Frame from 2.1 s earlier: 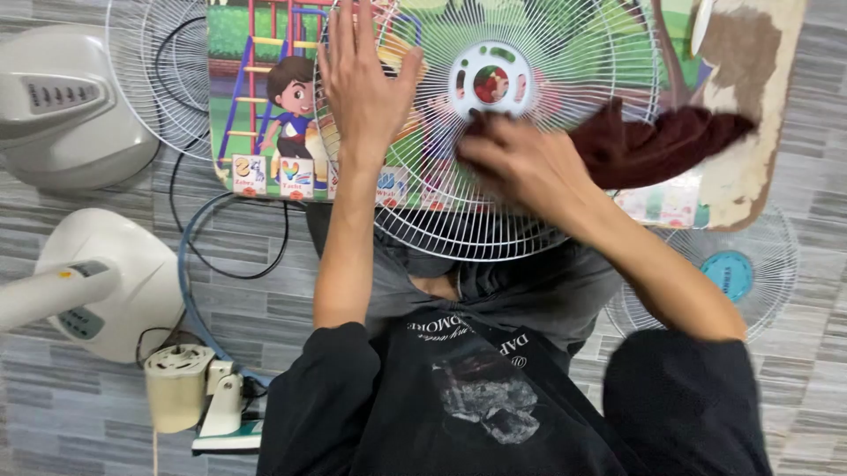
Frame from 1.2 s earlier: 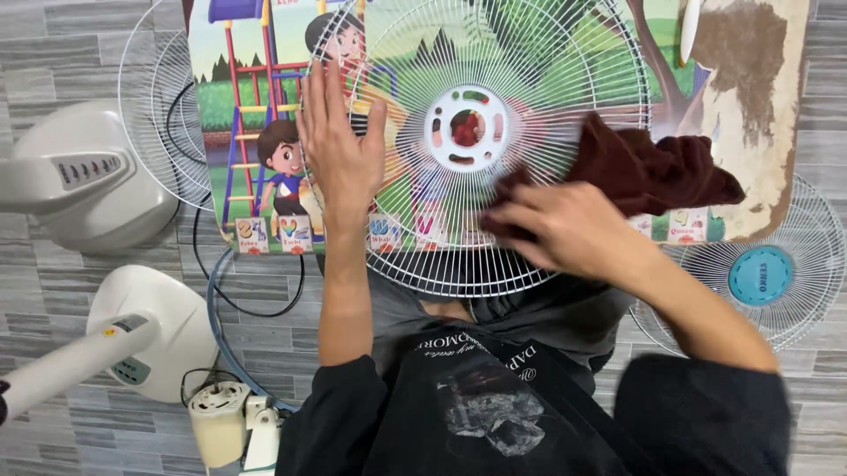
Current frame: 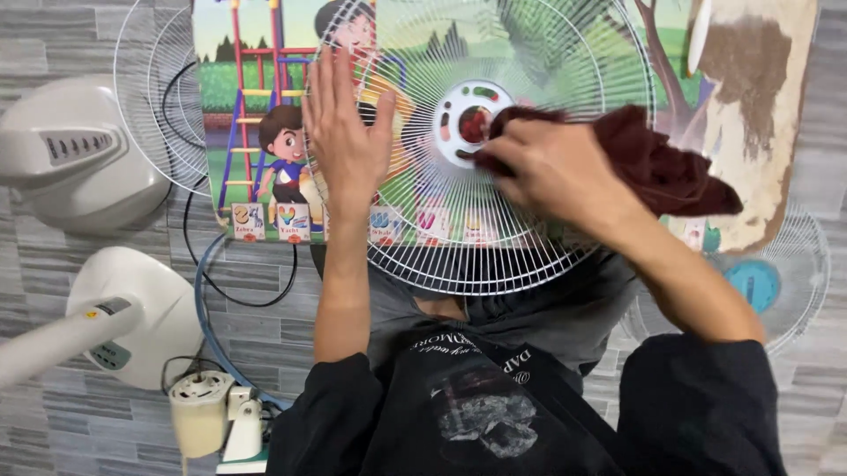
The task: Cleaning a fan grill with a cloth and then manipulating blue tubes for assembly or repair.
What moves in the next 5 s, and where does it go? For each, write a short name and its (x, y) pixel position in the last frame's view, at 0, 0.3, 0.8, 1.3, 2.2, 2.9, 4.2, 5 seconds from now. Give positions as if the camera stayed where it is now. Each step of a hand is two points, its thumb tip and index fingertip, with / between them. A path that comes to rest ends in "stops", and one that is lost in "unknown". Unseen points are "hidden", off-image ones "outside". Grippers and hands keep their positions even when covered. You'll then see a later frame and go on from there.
dark maroon cloth: (629, 159) (602, 134) (614, 134) (609, 173) (668, 178) (683, 158) (688, 188) (683, 205)
right hand: (502, 169)/(489, 142) (456, 87)/(459, 68) (472, 85)/(474, 67) (471, 189)/(457, 172) (610, 119)/(617, 100) (590, 161)/(587, 135) (598, 179)/(605, 170) (580, 206)/(580, 189)

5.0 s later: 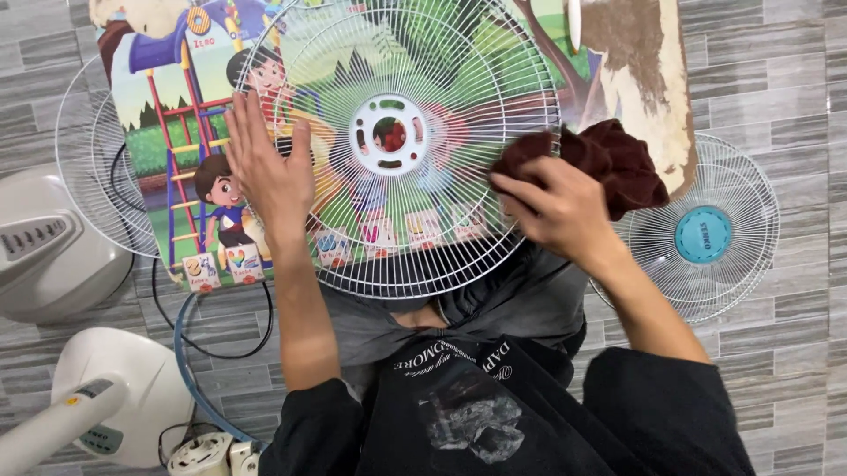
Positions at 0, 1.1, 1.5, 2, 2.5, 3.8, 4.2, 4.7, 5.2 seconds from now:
white wire fan grill with white hub: (389, 134) (397, 127) (393, 128) (394, 124) (394, 120) (402, 140) (431, 118) (445, 118) (436, 99)
dark maroon cloth: (593, 165) (601, 176) (591, 186) (589, 189) (584, 191) (581, 203) (572, 186) (623, 203) (743, 125)
left hand: (304, 124)/(251, 92) (307, 119)/(254, 91) (305, 123)/(251, 92) (303, 120)/(251, 92) (305, 120)/(251, 92) (348, 297)/(317, 284) (407, 291)/(401, 283) (426, 290)/(421, 285) (410, 327)/(418, 301)
right hand: (506, 189)/(499, 173) (541, 237)/(524, 230) (531, 259)/(522, 248) (522, 250)/(518, 238) (497, 267)/(506, 257) (499, 215)/(498, 202) (513, 188)/(514, 169) (592, 245)/(596, 233) outside

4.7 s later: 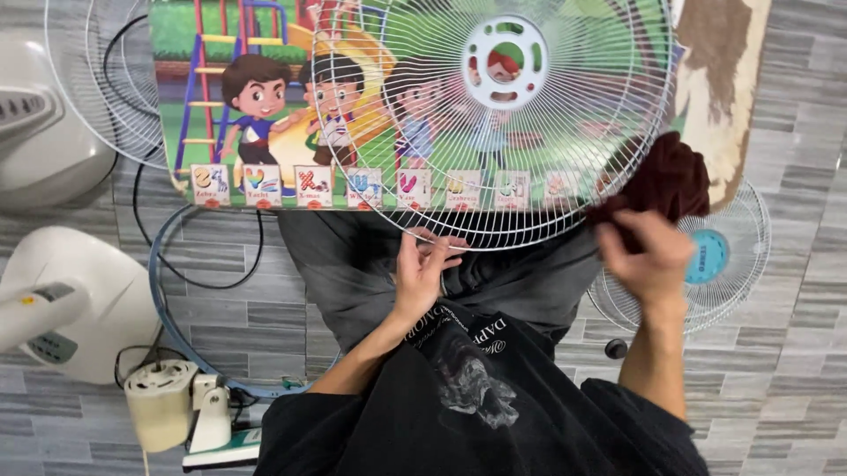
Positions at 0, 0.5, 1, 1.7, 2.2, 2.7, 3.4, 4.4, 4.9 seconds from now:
white wire fan grill with white hub: (504, 62) (500, 37) (500, 37) (490, 19) outside outside outside outside outside
dark maroon cloth: (659, 185) (792, 128) (717, 133) (724, 137) (714, 142) (711, 124) (677, 109) (645, 116) (644, 112)
left hand: (443, 242)/(435, 237) (429, 273)/(438, 250) (426, 10)/outside (527, 102)/(487, 34) outside outside (490, 4)/outside (491, 13)/outside (493, 15)/outside
right hand: (617, 223)/(625, 211) outside (638, 146)/(675, 122) (656, 146)/(683, 125) (647, 154)/(672, 129) (660, 105)/(673, 71) (582, 63)/(590, 45) (548, 135)/(543, 119) (547, 136)/(547, 120)

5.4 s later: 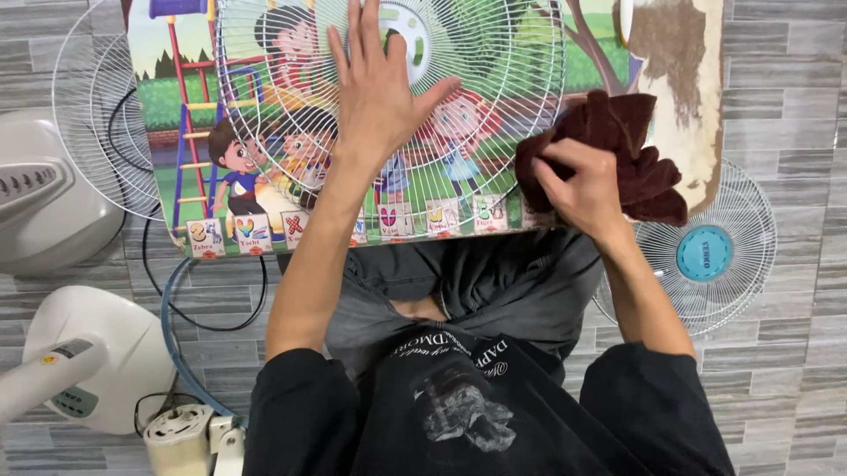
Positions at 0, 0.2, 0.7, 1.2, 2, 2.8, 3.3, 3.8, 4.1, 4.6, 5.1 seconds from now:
left hand: (462, 76)/(399, 55) (463, 75)/(401, 57) (460, 77)/(402, 53) (461, 76)/(403, 57) (456, 72)/(399, 47) (453, 75)/(397, 51) (455, 74)/(396, 49) (451, 68)/(391, 47) (450, 94)/(392, 58) (453, 96)/(389, 56) (458, 67)/(387, 66)
right hand: (538, 162)/(533, 154) (526, 146)/(524, 138) (525, 147)/(528, 147) (526, 145)/(530, 146) (514, 128)/(517, 127) (520, 141)/(524, 141) (516, 128)/(525, 127) (515, 126)/(524, 117) (516, 192)/(520, 160) (492, 187)/(521, 153) (578, 168)/(578, 149)

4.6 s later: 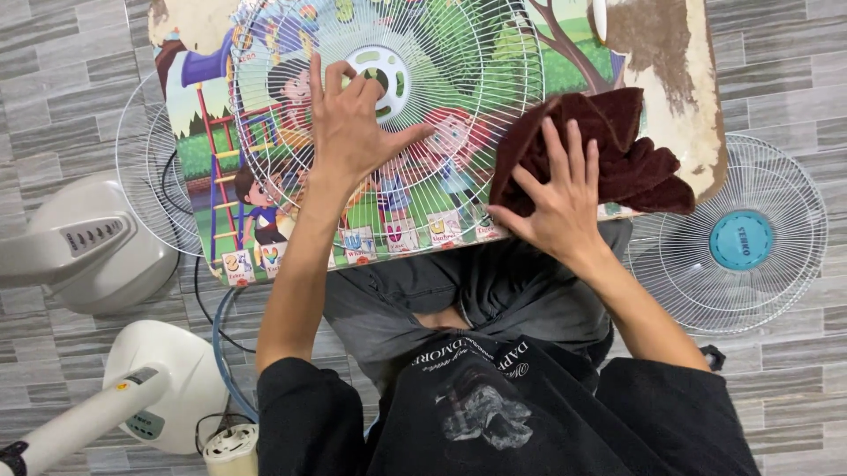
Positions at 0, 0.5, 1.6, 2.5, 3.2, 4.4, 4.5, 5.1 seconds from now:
dark maroon cloth: (592, 153) (600, 170) (577, 157) (558, 161) (557, 162) (557, 164) (553, 164) (545, 166)
left hand: (439, 127)/(383, 100) (442, 102)/(383, 108) (435, 87)/(381, 105) stops
right hand: (487, 205)/(513, 171) (560, 179)/(559, 162) (494, 178)/(492, 147) (460, 184)/(456, 158) (456, 183)/(450, 157) (475, 199)/(472, 170) (456, 187)/(454, 158) (440, 191)/(433, 158)

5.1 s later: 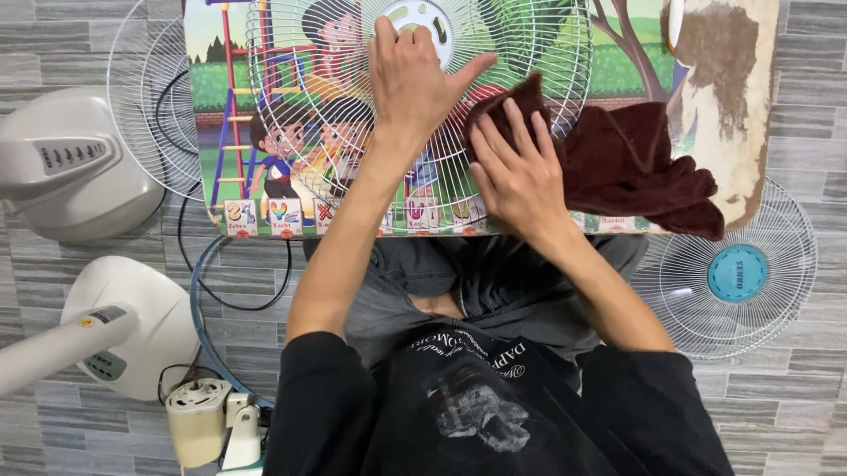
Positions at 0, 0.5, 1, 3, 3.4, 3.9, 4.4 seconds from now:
white wire fan grill with white hub: (416, 34) (415, 54) (419, 33) stops
dark maroon cloth: (598, 159) (620, 177) (609, 166) (593, 158) stops
left hand: (496, 56)/(431, 57) (466, 122)/(413, 79) (494, 57)/(430, 53) (499, 49)/(430, 42) (497, 50)/(433, 53) stops
right hand: (478, 166)/(476, 129) (524, 178)/(514, 145) (499, 159)/(501, 122) (487, 167)/(488, 137) (488, 171)/(488, 140) (485, 168)/(487, 138) (480, 156)/(480, 125)

